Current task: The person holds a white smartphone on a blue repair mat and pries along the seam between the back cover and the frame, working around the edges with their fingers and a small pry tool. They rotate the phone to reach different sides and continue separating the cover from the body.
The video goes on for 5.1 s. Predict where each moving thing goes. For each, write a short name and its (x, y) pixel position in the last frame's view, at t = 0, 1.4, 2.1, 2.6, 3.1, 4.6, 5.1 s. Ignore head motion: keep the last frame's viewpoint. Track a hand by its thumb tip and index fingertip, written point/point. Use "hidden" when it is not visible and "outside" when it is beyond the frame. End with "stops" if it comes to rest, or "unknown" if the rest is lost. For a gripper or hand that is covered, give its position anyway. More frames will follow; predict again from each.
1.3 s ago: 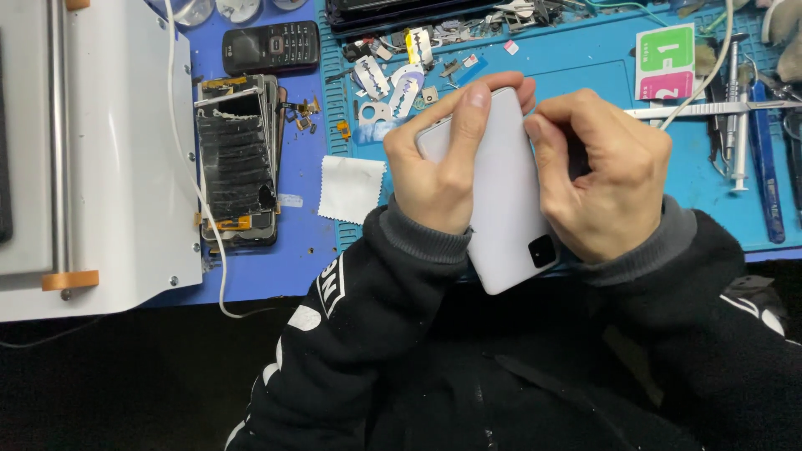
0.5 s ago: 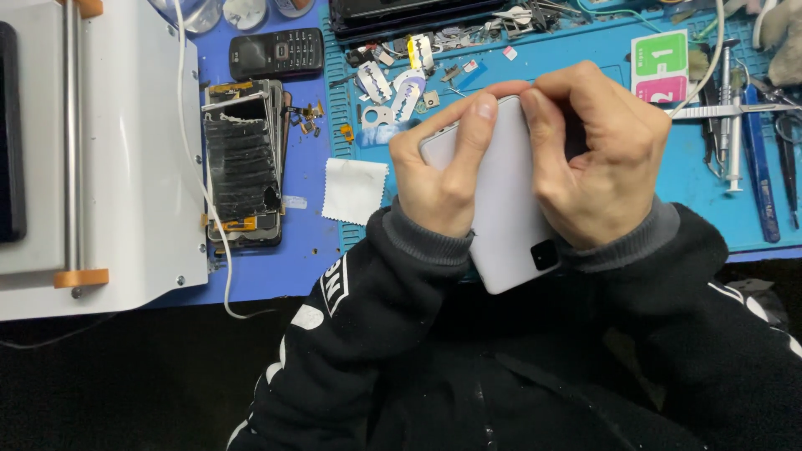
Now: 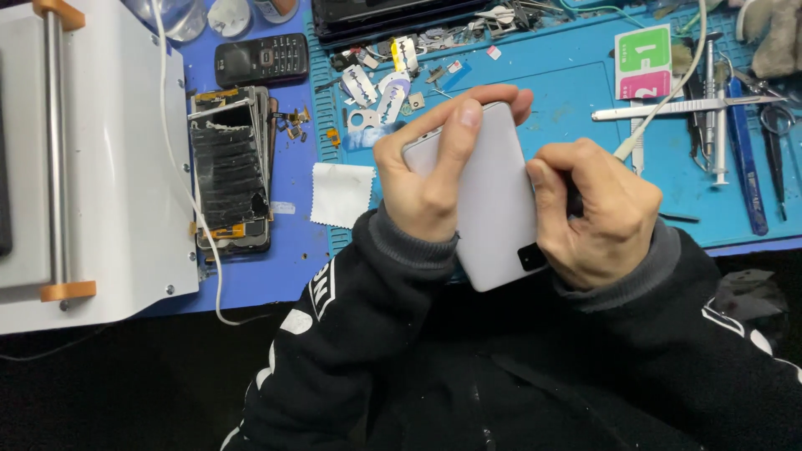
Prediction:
white smartphone: (477, 193) (478, 169) (483, 175) (480, 174) (477, 175) (458, 177) (462, 177)
thin blue plastic pry pick: hidden hidden hidden hidden hidden (542, 196) (521, 184)
left hand: (472, 106)/(509, 105) (475, 93)/(510, 99) (475, 90)/(507, 98) (476, 97)/(511, 109) (475, 87)/(510, 92) (424, 92)/(467, 85) (431, 97)/(469, 94)
right hand: (536, 160)/(545, 164) (539, 150)/(548, 147) (538, 120)/(539, 131) (528, 109)/(541, 120) (532, 161)/(539, 172) (629, 151)/(582, 156) (530, 182)/(534, 177)

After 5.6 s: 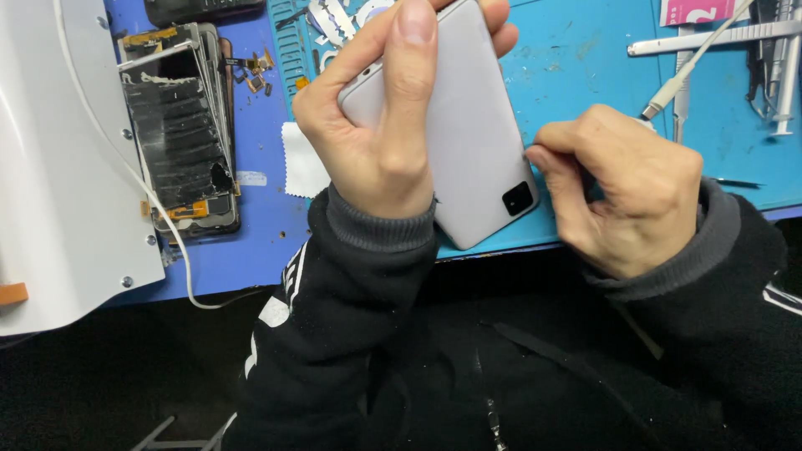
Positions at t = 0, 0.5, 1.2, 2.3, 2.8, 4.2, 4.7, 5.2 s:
white smartphone: (449, 129) (442, 131) (433, 136) (440, 134) (433, 132) (433, 142) (435, 130) (433, 134)
left hand: (414, 23)/(460, 18) (384, 33)/(437, 18) (371, 32)/(426, 9) (383, 36)/(440, 19) (373, 34)/(437, 28) (378, 28)/(436, 5) (367, 26)/(431, 4) (380, 17)/(441, 4)
right hand: (540, 146)/(541, 138) (538, 168)/(542, 157) (532, 161)/(538, 155) (534, 148)/(539, 148) (539, 168)/(544, 163) (543, 183)/(545, 174) (544, 164)/(548, 159) (546, 171)/(550, 167)

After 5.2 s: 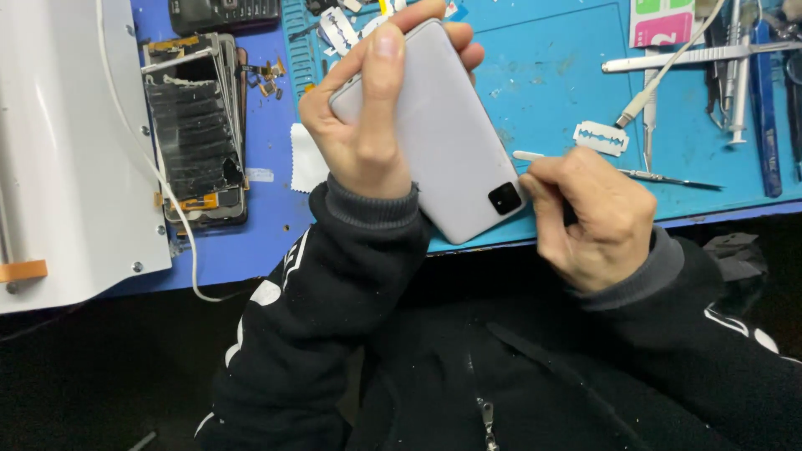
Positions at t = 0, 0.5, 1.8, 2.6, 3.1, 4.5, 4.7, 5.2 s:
left hand: (394, 31)/(443, 24) (389, 27)/(439, 26) (370, 48)/(423, 29) (370, 49)/(423, 29) (374, 44)/(430, 26) (370, 51)/(426, 33) (362, 50)/(419, 33) (363, 46)/(414, 36)
right hand: (533, 175)/(535, 171) (532, 180)/(532, 177) (534, 190)/(538, 189) (529, 183)/(534, 183) (530, 180)/(533, 183) (529, 190)/(532, 187) (532, 198)/(535, 195) (573, 171)/(552, 168)

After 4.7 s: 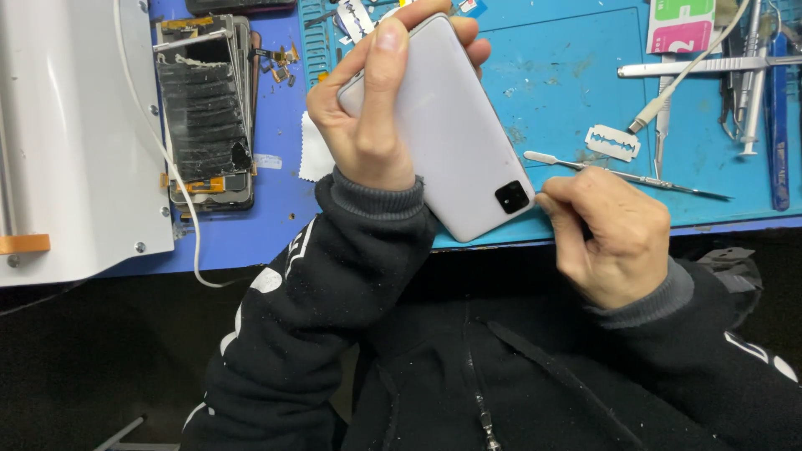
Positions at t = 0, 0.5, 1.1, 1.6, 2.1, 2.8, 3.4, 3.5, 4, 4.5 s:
white smartphone: (440, 129) (445, 125) (445, 121) (459, 118) (470, 115) (468, 118) stops
left hand: (387, 32)/(444, 18) (387, 29)/(438, 23) (345, 19)/outside (383, 25)/(441, 11) (420, 20)/(464, 20) (426, 10)/(469, 40) (423, 13)/(466, 29) (421, 14)/(468, 30) (418, 12)/(460, 21) (414, 25)/(463, 21)
right hand: (544, 196)/(548, 193) (589, 170)/(566, 166) (599, 197)/(589, 183) (570, 196)/(574, 180) (568, 193)/(574, 184) (559, 172)/(566, 170) (567, 188)/(572, 181) (567, 197)/(574, 190) (558, 169)/(565, 170) (552, 159)/(560, 159)

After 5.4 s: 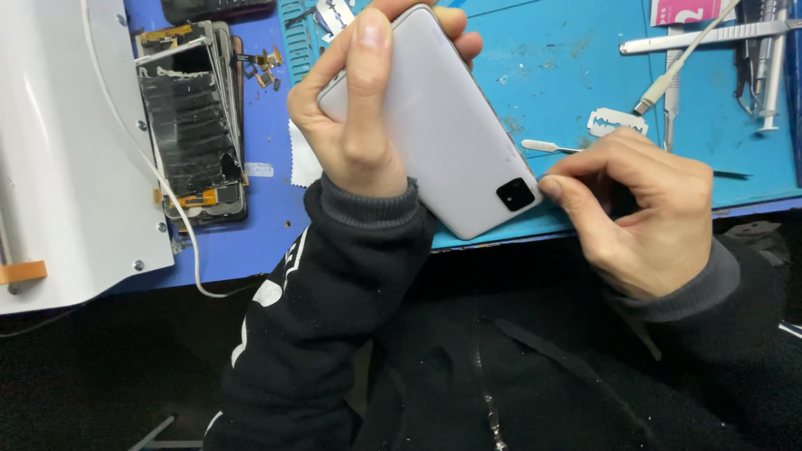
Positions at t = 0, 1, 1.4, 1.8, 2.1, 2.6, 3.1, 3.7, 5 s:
right hand: (552, 180)/(559, 178) (535, 145)/(539, 147) (547, 178)/(552, 174) (550, 185)/(558, 181) (550, 173)/(552, 173) (547, 174)/(549, 173) (560, 194)/(552, 157) (554, 192)/(558, 183) (549, 171)/(548, 165)

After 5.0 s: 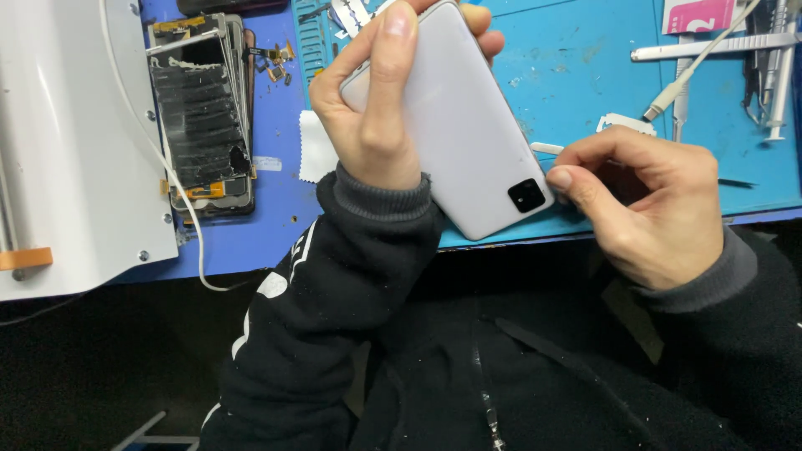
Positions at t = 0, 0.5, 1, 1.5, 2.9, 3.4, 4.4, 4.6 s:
thin blue plastic pry pick: (555, 189) (549, 174) (557, 189) (552, 177) (557, 190) (549, 175) hidden hidden
left hand: (394, 22)/(447, 18) (392, 24)/(448, 18) (395, 25)/(448, 20) (396, 22)/(449, 18) (394, 23)/(452, 22) (397, 25)/(454, 21) (422, 32)/(471, 29) (422, 31)/(474, 30)
right hand: (559, 172)/(559, 167) (552, 157)/(554, 154) (560, 169)/(560, 167) (555, 157)/(557, 157) (559, 175)/(558, 175) (553, 158)/(557, 156) (566, 179)/(560, 163) (567, 179)/(558, 164)

